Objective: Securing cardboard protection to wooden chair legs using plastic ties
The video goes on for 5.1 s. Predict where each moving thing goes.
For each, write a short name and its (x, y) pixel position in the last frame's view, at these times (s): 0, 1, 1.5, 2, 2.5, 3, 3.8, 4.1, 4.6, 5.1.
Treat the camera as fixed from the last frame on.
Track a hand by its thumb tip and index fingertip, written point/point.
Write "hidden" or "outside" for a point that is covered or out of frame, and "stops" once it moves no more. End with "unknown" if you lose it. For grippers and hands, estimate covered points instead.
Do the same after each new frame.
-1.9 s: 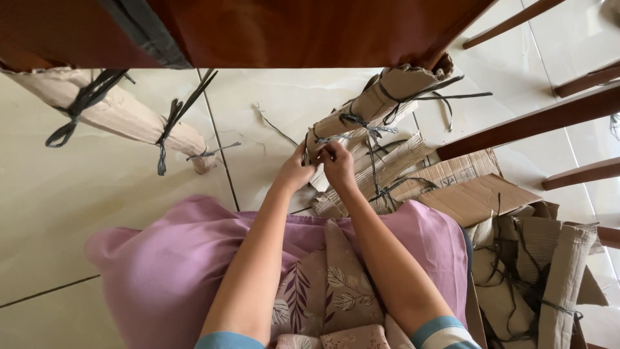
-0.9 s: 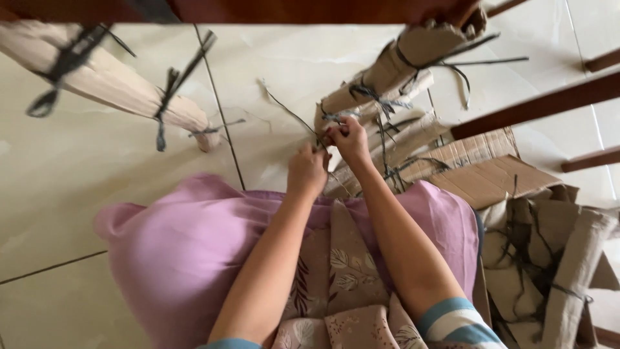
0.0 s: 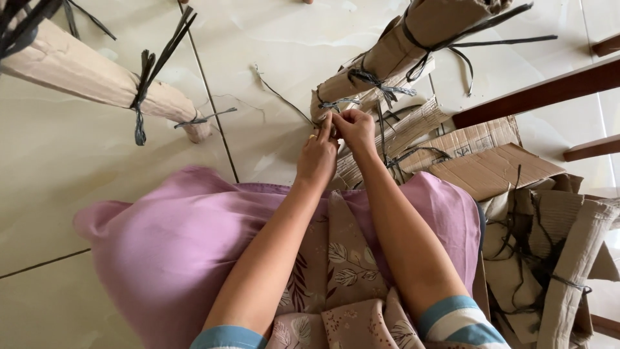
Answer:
left hand: (338, 145)/(333, 144) (329, 142)/(336, 139) (331, 131)/(339, 132) (324, 126)/(322, 126) (326, 133)/(326, 134) (326, 138)/(334, 141) (302, 129)/(305, 128) (293, 125)/(295, 123) (314, 135)/(314, 130) (319, 125)/(319, 126)
right hand: (331, 115)/(336, 119) (332, 142)/(334, 143) (343, 134)/(343, 125) (336, 128)/(337, 131) (326, 124)/(324, 120) (328, 126)/(329, 121) (341, 135)/(347, 132) (340, 124)/(342, 132) (337, 115)/(337, 118) (331, 129)/(333, 128)

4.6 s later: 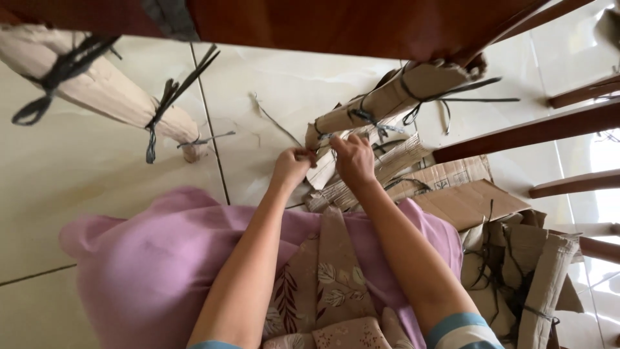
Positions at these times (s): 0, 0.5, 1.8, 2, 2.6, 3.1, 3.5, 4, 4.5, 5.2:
wooden chair partly wrapped in cardboard: (300, 25) (300, 25) (300, 25) (300, 25) (300, 25) (300, 25) (300, 25) (300, 25) (300, 25) outside
short dark plastic tie: (323, 142) (323, 139) (318, 138) (319, 138) (319, 138) (324, 137) (324, 138) (322, 132) (263, 204) (263, 204)
left hand: (313, 160)/(313, 156) (318, 151)/(318, 152) (322, 152)/(316, 151) (320, 148)/(314, 149) (317, 149)/(314, 154) (321, 149)/(322, 143) (321, 151)/(320, 149) (312, 148)/(308, 142) (329, 144)/(296, 105) (302, 105)/(274, 12)
right hand: (335, 143)/(335, 146) (329, 155)/(331, 155) (324, 150)/(323, 149) (323, 155)/(324, 149) (323, 144)/(322, 144) (328, 147)/(334, 135) (327, 150)/(333, 137) (338, 149)/(350, 129) (438, 85)/(470, 47) (353, 106)/(369, 92)

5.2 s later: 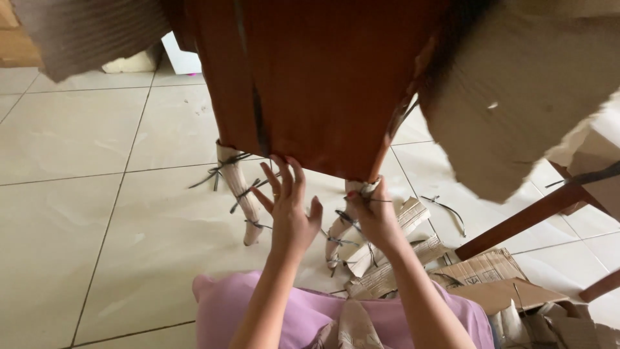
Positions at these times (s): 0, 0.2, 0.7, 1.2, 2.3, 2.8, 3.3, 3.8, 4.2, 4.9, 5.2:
wooden chair partly wrapped in cardboard: (310, 87) (286, 87) (274, 81) (251, 77) (240, 113) (269, 104) (271, 102) (275, 108) (264, 130) stops
curled corrugated cardboard strip: (397, 225) (397, 225) (397, 225) (397, 225) (397, 225) (397, 225) (397, 225) (397, 225) (397, 225) (373, 216) (377, 215)
left hand: (317, 202)/(295, 157) (290, 200)/(262, 154) (261, 205)/(233, 151) (286, 252)/(266, 224) (221, 223)/(208, 228) (238, 218)/(223, 217) (236, 203)/(224, 203) (242, 202)/(228, 201) (266, 251)/(222, 245) (321, 284)/(331, 277) (328, 277)/(337, 262)
right hand: (347, 197)/(354, 187) (311, 202)/(324, 197) (280, 210)/(301, 205) (269, 231)/(264, 222) (308, 159)/(316, 160) (335, 174)/(344, 174) (341, 170)/(352, 170) (348, 174)/(358, 172) (357, 254)/(363, 234) (337, 302)/(336, 274) (332, 295)/(332, 261)

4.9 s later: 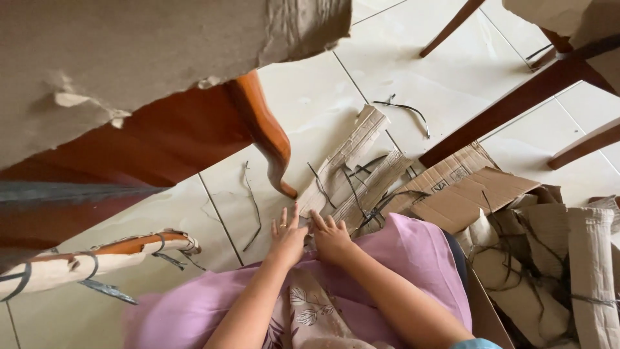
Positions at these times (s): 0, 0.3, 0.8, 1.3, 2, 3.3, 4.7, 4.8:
curled corrugated cardboard strip: (341, 163) (333, 183) (304, 252) (295, 222) (292, 343) (310, 333) (286, 165) (283, 165)
long dark plastic tie: (355, 194) (355, 194) (355, 194) (355, 194) (355, 194) (365, 197) (316, 163) (316, 159)
left hand: (298, 241)/(309, 230) (300, 244)/(309, 223) (302, 278)/(293, 229) (297, 229)/(289, 221) (286, 344)/outside (282, 310)/(285, 305) (280, 159)/(275, 154) (277, 160)/(273, 151)
right hand: (320, 250)/(315, 222) (304, 267)/(299, 229) (309, 251)/(311, 227) (305, 220)/(307, 216) (345, 255)/(328, 255) (371, 194)/(361, 199) (287, 162)/(289, 144) (287, 161)/(285, 145)

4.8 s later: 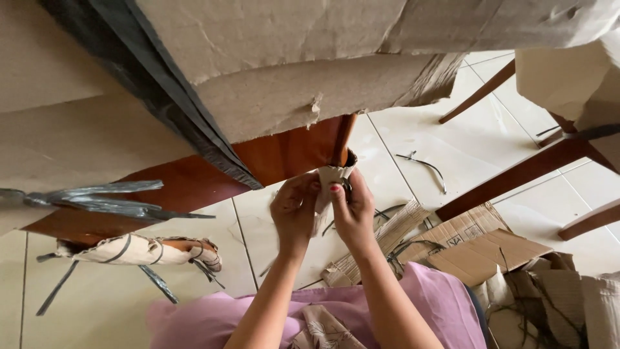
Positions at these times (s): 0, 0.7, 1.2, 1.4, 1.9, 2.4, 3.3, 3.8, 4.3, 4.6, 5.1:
curled corrugated cardboard strip: (327, 189) (325, 191) (327, 192) (329, 192) (325, 197) (323, 199) (330, 201) (333, 186) stops
long dark plastic tie: (347, 190) (373, 174) (355, 169) (354, 170) (318, 177) (306, 177) (324, 199) (338, 195) (341, 192) (363, 189) (348, 202)
left hand: (317, 186)/(316, 178) (315, 178)/(328, 183) (315, 175)/(331, 179) (315, 176)/(328, 182) (306, 179)/(311, 193) (290, 184)/(293, 188) (319, 224)/(321, 233) (343, 220)/(348, 228) (340, 210)/(349, 209) (342, 197)/(339, 196) (337, 195)/(343, 199)
right hand: (333, 185)/(330, 173) (370, 179)/(366, 154) (363, 171)/(354, 158) (354, 165)/(353, 140) (324, 177)/(332, 151) (323, 174)/(339, 150) (320, 172)/(335, 151) (344, 215)/(363, 177) (350, 193)/(343, 197) (353, 195)/(343, 198) (346, 217)/(339, 229)

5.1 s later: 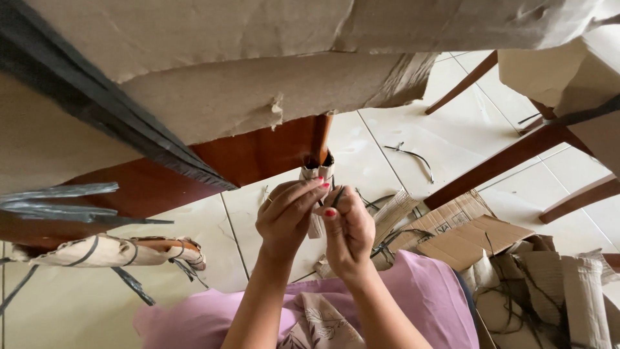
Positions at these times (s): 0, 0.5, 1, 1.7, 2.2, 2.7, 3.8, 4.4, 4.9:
curled corrugated cardboard strip: (318, 179) (320, 179) (317, 174) (315, 172) (320, 170) (323, 169) (313, 165) (309, 177) (309, 177)
long dark plastic tie: (334, 194) (325, 209) (306, 209) (322, 206) (335, 201) (332, 195) (345, 216) (350, 214) (359, 224)
left hand: (321, 187)/(328, 191) (317, 198)/(326, 184) (322, 195)/(327, 184) (325, 189)/(333, 187) (323, 186)/(327, 175) (321, 178)/(329, 172) (325, 187)/(329, 184) (309, 200)/(310, 199) (332, 194)/(334, 176)
right hand: (331, 209)/(325, 221) (306, 231)/(330, 234) (325, 236)/(346, 204) (330, 177)/(334, 172) (325, 190)/(328, 196) (318, 204)/(317, 200) (333, 208)/(335, 217) (324, 205)/(325, 212) (342, 211)/(338, 214)

